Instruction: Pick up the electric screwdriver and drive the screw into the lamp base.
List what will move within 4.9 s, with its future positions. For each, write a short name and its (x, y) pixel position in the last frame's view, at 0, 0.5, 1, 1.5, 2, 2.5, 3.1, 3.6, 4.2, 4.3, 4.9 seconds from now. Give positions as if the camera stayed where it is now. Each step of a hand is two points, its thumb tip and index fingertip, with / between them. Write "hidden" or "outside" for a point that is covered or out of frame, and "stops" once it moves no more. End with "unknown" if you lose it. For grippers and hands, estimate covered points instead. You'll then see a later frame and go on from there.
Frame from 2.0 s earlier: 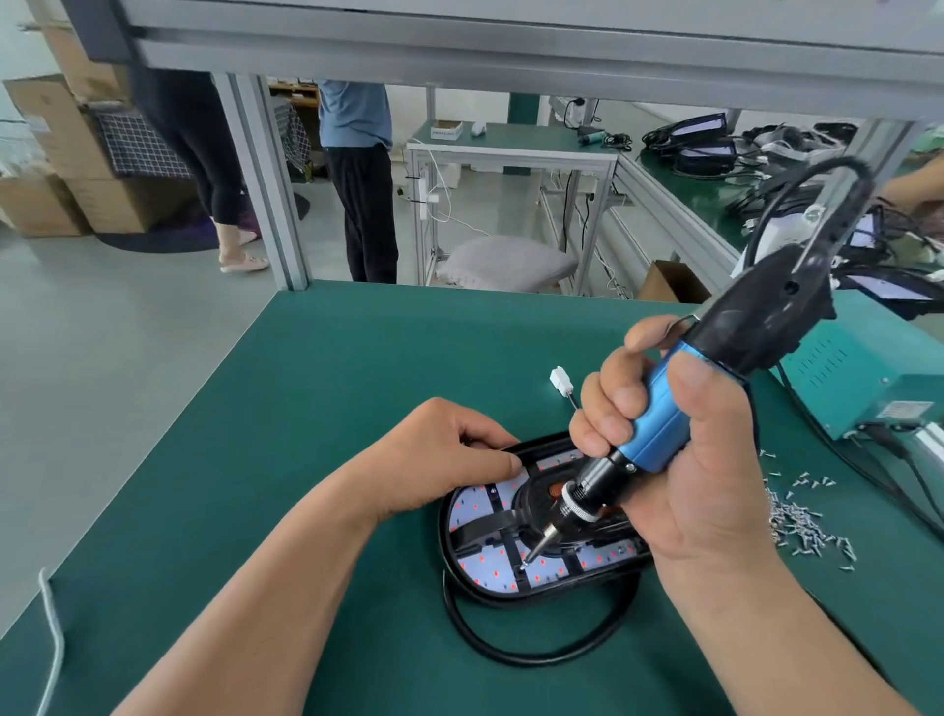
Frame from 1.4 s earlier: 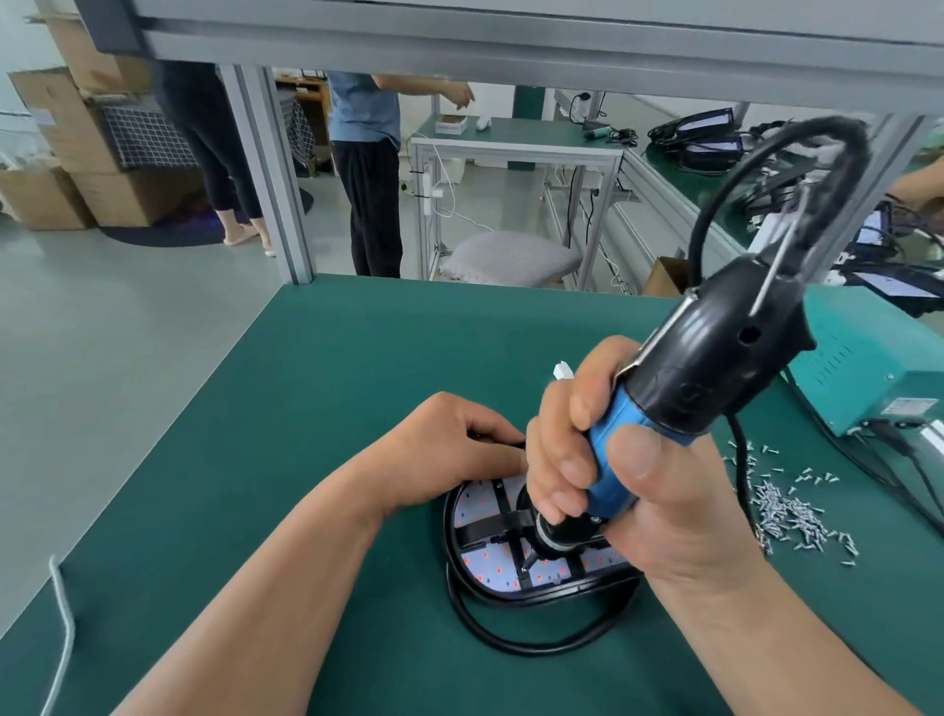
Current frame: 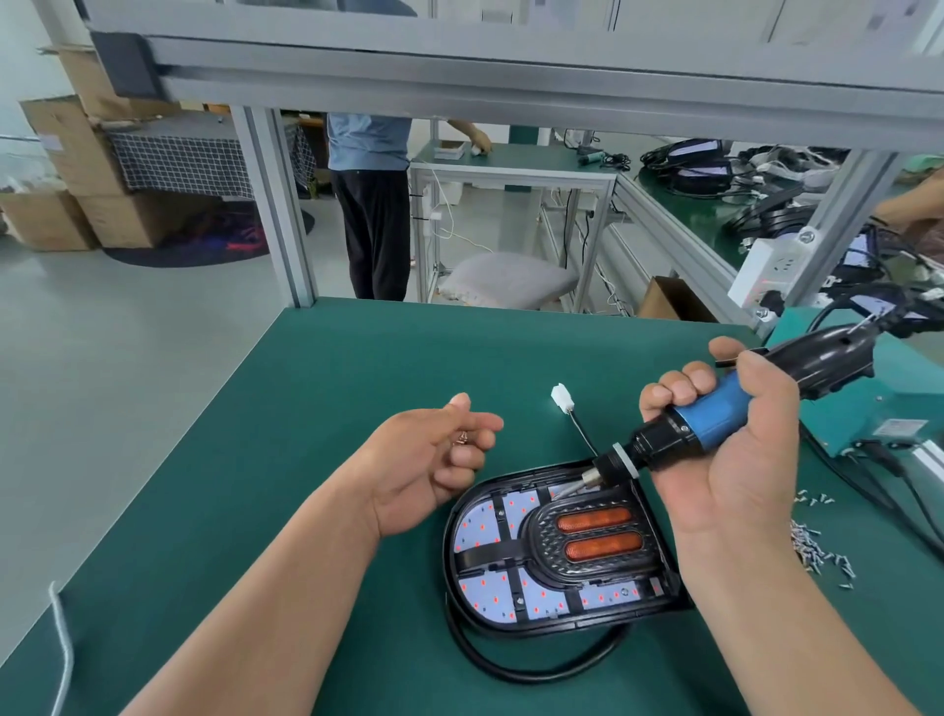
blue and black electric screwdriver: (717, 412) (719, 411) (716, 413) (717, 405) (721, 397) (714, 398) (715, 398) (711, 399) (705, 404) (710, 402) (912, 461)
small silver screw: (463, 437) hidden hidden hidden (517, 443) (530, 457) (532, 455) (532, 454) (536, 448) (530, 446) (675, 557)
left hand: (479, 409)/(499, 431) (481, 408)/(488, 426) (479, 429)/(500, 430) (497, 441)/(515, 437) (512, 456)/(522, 442) (522, 469)/(530, 456) (530, 471)/(531, 457) (532, 469)/(531, 453) (532, 462)/(535, 442) (520, 455)/(531, 442) (531, 497)/(534, 488)
right hand: (727, 357)/(712, 351) (728, 355)/(715, 352) (725, 356)/(713, 351) (736, 351)/(720, 347) (769, 341)/(736, 345) (768, 341)/(732, 344) (771, 345)/(734, 349) (768, 346)/(733, 346) (763, 346)/(720, 360) (769, 346)/(722, 358) outside/(912, 395)

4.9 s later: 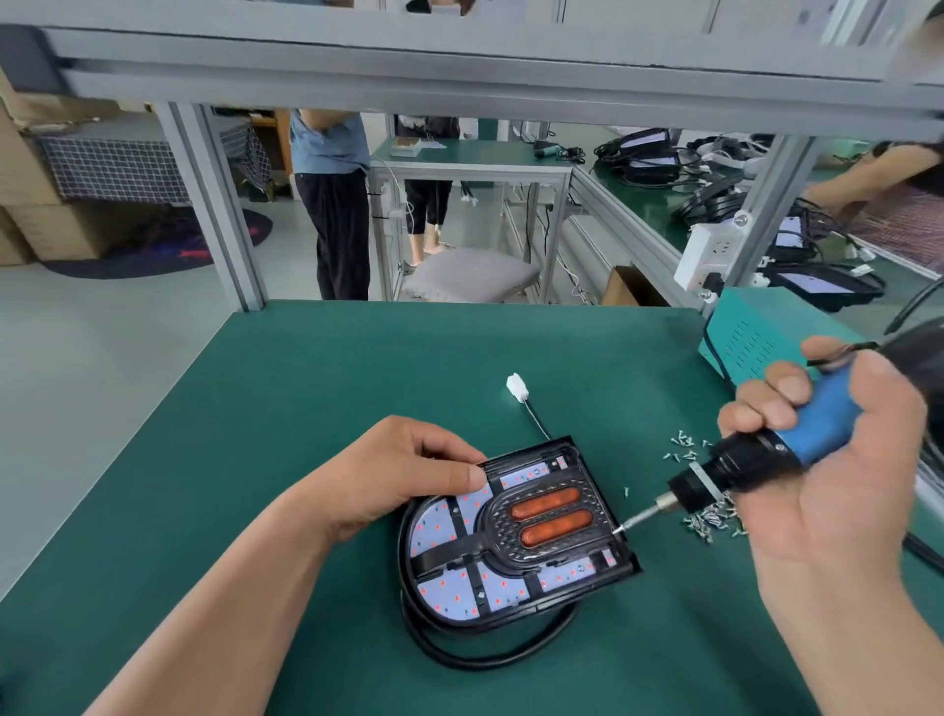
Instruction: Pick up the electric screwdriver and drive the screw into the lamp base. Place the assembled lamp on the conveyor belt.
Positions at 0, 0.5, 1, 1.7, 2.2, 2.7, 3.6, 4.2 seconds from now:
blue and black electric screwdriver: (820, 421) (797, 451) (780, 459) (789, 459) (927, 400) (909, 448) (845, 483) (851, 491)
small silver screw: (618, 530) (617, 551) (616, 552) (611, 562) hidden hidden hidden hidden
right hand: (847, 363)/(817, 360) (803, 392)/(784, 377) (764, 412)/(760, 384) (748, 427)/(720, 393) outside (847, 412)/(855, 428) (830, 497)/(862, 495) (870, 508)/(814, 460)

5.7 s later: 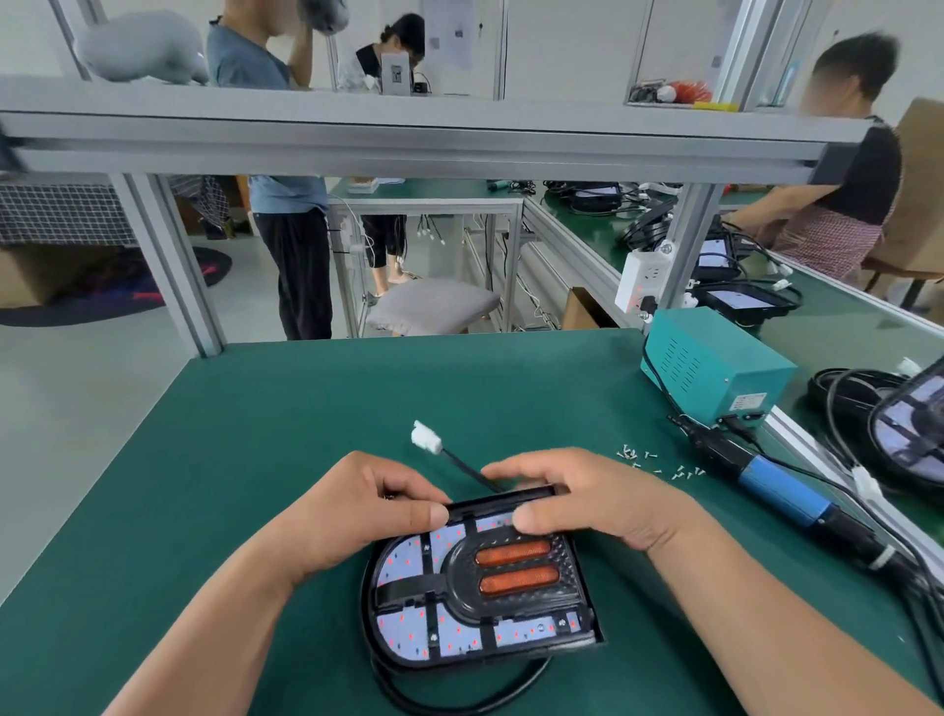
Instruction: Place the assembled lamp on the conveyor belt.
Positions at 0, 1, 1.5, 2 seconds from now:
black lamp with orange reflectors: (479, 579) (814, 383) outside outside
left hand: (443, 516)/(448, 507) (402, 434)/(386, 485) (364, 446)/(362, 486) (380, 431)/(369, 481)
right hand: (510, 516)/(485, 474) (903, 380)/(919, 334) outside outside

